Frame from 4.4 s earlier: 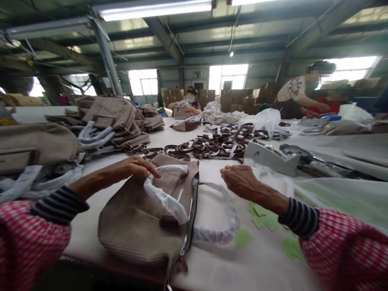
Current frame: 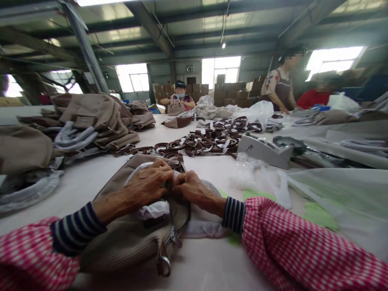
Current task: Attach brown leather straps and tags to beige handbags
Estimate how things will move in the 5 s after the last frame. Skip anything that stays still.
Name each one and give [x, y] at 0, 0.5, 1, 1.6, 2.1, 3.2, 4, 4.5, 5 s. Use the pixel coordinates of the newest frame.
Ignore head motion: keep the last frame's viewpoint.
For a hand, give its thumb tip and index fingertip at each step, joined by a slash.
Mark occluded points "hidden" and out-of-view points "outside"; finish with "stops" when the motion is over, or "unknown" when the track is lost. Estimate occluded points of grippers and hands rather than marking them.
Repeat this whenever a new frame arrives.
beige handbag with wrapped handles: [139, 218] [145, 222] [141, 222] [136, 221] [134, 225] [133, 223] [131, 219] [132, 220] [136, 204]
small green tag: [223, 194] [223, 194] [223, 194] [215, 187] [167, 189] hidden hidden hidden hidden
left hand: [164, 189]/[168, 187] [178, 192]/[175, 192] unknown
right hand: [176, 194]/[176, 194] [183, 185]/[184, 189] [219, 190]/[218, 189] [224, 181]/[223, 183] [174, 186]/[174, 188] [169, 181]/[168, 181] [170, 193]/[170, 195] [172, 184]/[166, 183] [185, 209]/[179, 207]

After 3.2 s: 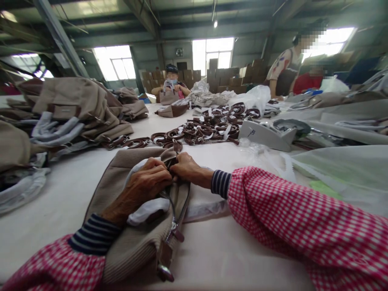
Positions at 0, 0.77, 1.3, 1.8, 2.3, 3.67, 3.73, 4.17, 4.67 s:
beige handbag with wrapped handles: [139, 217] [137, 213] [139, 213] [141, 197] [152, 194] [144, 201] [144, 200] [156, 203] [155, 210]
right hand: [172, 171]/[172, 171] [174, 184]/[175, 186] [176, 173]/[170, 174] [194, 198]/[187, 196] [199, 213]/[188, 211] [269, 160]/[275, 167] [267, 159]/[278, 164] [242, 161]/[254, 168] [191, 171]/[199, 173]

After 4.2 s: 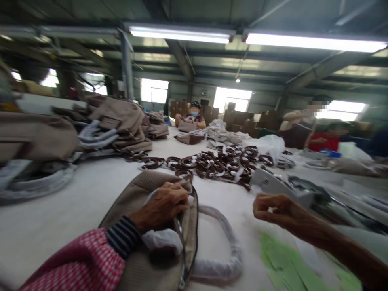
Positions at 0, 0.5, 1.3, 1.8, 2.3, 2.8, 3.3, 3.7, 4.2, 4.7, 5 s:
beige handbag with wrapped handles: [153, 234] [150, 244] [136, 239] [140, 234] [144, 223] [143, 225] [140, 232] [138, 230] [139, 227] stops
coiled brown leather strap: hidden hidden hidden hidden [216, 173] [217, 173] [218, 183] [219, 192] stops
left hand: [182, 205]/[181, 206] [182, 199]/[181, 202] [181, 194]/[175, 198] [182, 195]/[176, 199] [182, 194]/[177, 202] [181, 195]/[176, 202] [180, 196]/[175, 201] [179, 197]/[173, 200] [179, 198]/[173, 199] [175, 197]/[171, 201] [175, 197]/[171, 201]
right hand: [251, 215]/[262, 224] [198, 208]/[204, 213] [253, 206]/[255, 210] [260, 213]/[262, 218] [213, 165]/[210, 165] [214, 166]/[213, 166] unknown

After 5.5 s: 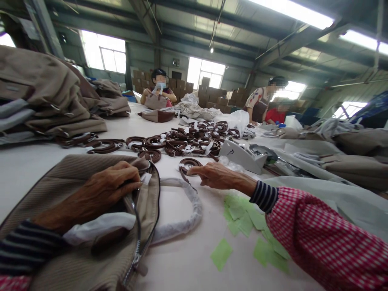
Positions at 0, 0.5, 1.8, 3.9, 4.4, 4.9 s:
beige handbag with wrapped handles: [86, 225] [85, 225] [94, 244] hidden hidden [90, 232]
coiled brown leather strap: [190, 167] [191, 166] hidden [180, 173] [180, 173] hidden
right hand: [204, 181]/[186, 175] [205, 184]/[191, 180] [152, 185]/[149, 189] unknown

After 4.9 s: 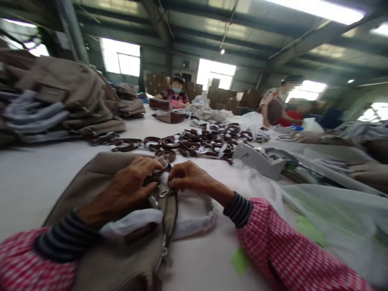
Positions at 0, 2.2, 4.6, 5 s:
beige handbag with wrapped handles: [118, 225] hidden [129, 196] [112, 211]

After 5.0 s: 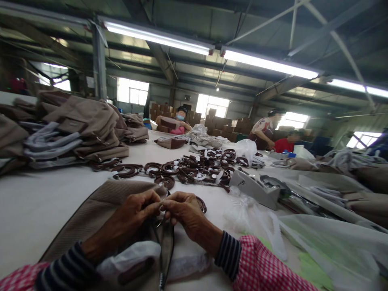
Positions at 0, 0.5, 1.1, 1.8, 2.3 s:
beige handbag with wrapped handles: [112, 242] [114, 251] [107, 268] [116, 265] [117, 282]
coiled brown leather strap: [196, 205] [196, 207] [187, 205] [167, 206] hidden
left hand: [165, 202]/[159, 212] [164, 203]/[158, 212] [163, 219]/[154, 206] [151, 206]/[142, 215] [166, 213]/[155, 221]
right hand: [162, 203]/[164, 207] [158, 206]/[163, 209] [189, 216]/[189, 207] [176, 228]/[173, 223] unknown

